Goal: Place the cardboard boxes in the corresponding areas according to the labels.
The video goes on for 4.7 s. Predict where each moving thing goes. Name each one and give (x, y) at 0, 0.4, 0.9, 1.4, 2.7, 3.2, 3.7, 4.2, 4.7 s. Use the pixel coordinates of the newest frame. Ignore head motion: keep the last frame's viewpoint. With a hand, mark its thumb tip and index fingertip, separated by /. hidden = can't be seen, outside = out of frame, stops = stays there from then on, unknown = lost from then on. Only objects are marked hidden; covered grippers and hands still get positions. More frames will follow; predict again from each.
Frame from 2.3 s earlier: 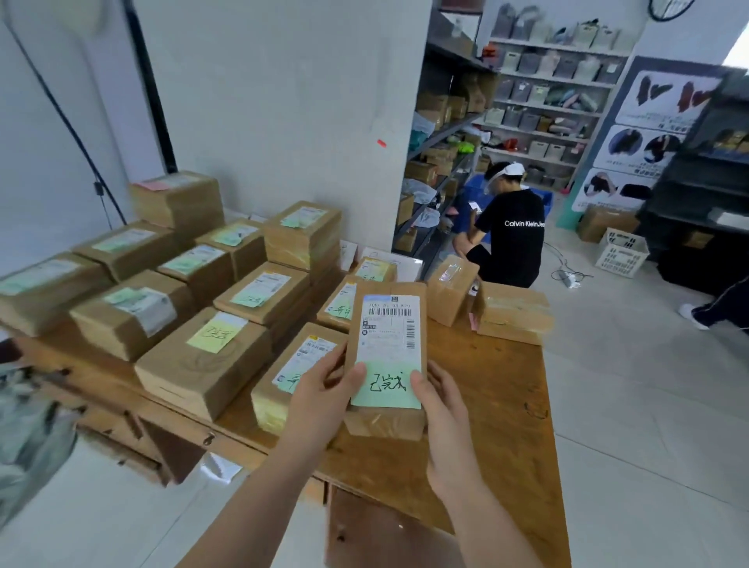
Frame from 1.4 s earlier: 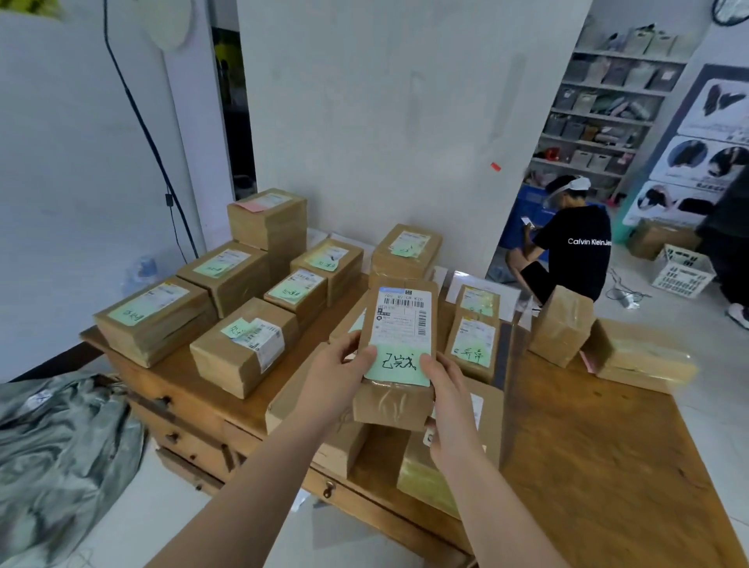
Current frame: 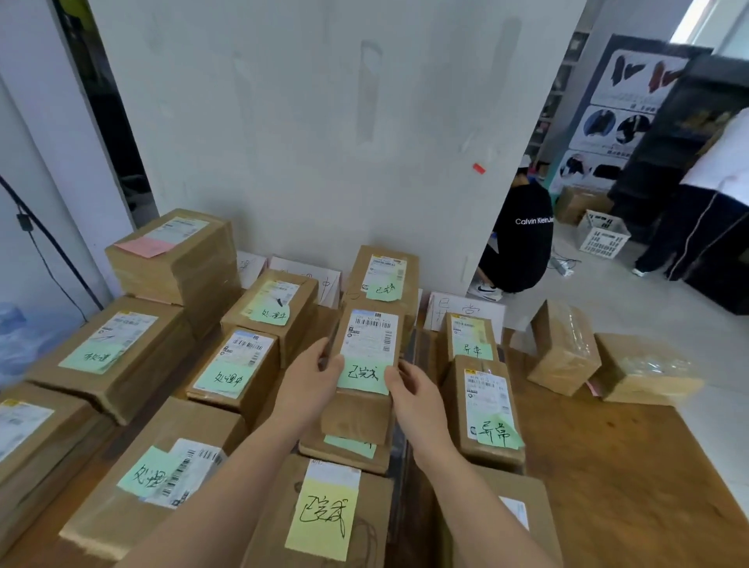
cardboard box with green 已完成 note: (366, 369) (319, 360) stops
cardboard box with green 异常 note: (563, 347) (563, 347) (563, 347) (563, 347) (563, 338) (589, 373) (625, 396) (644, 393) (615, 360)
left hand: (342, 352)/(334, 337) (401, 342)/(397, 306) (605, 412)/(598, 365) (708, 449)/(696, 403) (599, 362)/(566, 332) (593, 383)/(578, 384) (661, 398)/(604, 401) (678, 415)/(625, 401) (636, 376)/(625, 375)
right hand: (389, 366)/(392, 355) (440, 381)/(458, 353) (644, 441)/(655, 400) outside (621, 388)/(619, 364) (656, 395)/(641, 398) (682, 419)/(679, 405) (710, 440)/(706, 413) (696, 399)/(697, 377)

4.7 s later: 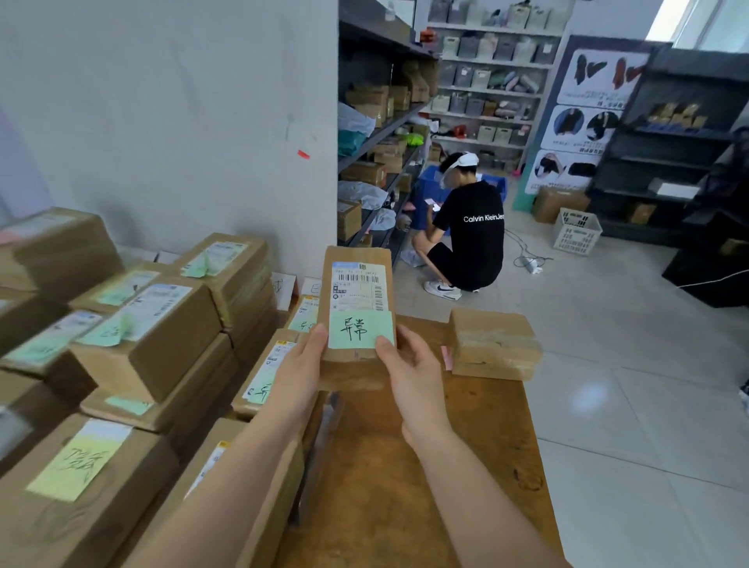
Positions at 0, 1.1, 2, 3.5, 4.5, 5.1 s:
cardboard box with green 异常 note: (357, 316) (316, 286) stops
cardboard box with pink 待处理 note: (493, 343) (493, 343) (493, 343) (490, 342) (463, 393) (458, 424)
left hand: (325, 322)/(344, 327) (291, 279)/(303, 292) (359, 282)/(356, 257) (469, 330)/(459, 308) (413, 388)/(426, 409) (431, 409)/(427, 421)
right hand: (378, 341)/(389, 323) (322, 289)/(327, 285) (384, 308)/(403, 291) (519, 339)/(533, 325) (463, 337)/(470, 305) (470, 420)/(494, 416)

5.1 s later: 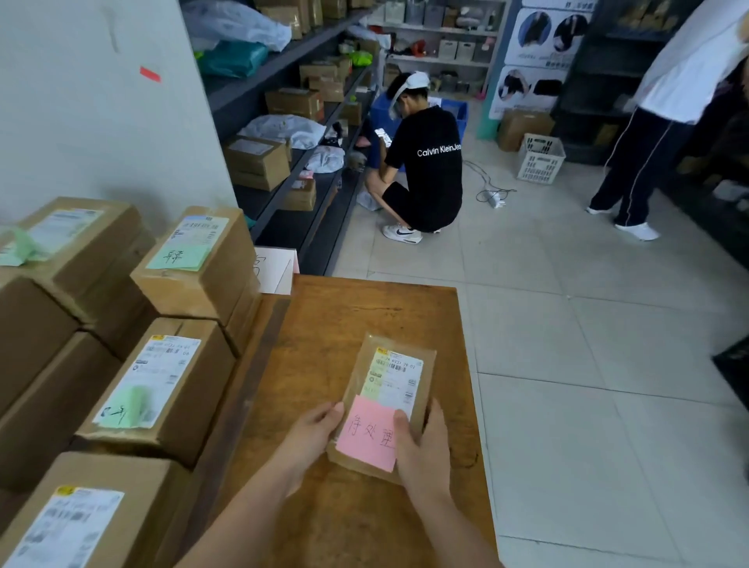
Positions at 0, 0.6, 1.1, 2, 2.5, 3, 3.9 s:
cardboard box with pink 待处理 note: (385, 406) (317, 487) outside hidden outside outside outside
left hand: (345, 400)/(348, 408) (246, 508)/(251, 467) outside unknown
right hand: (391, 408)/(424, 394) (335, 527)/(373, 477) outside unknown

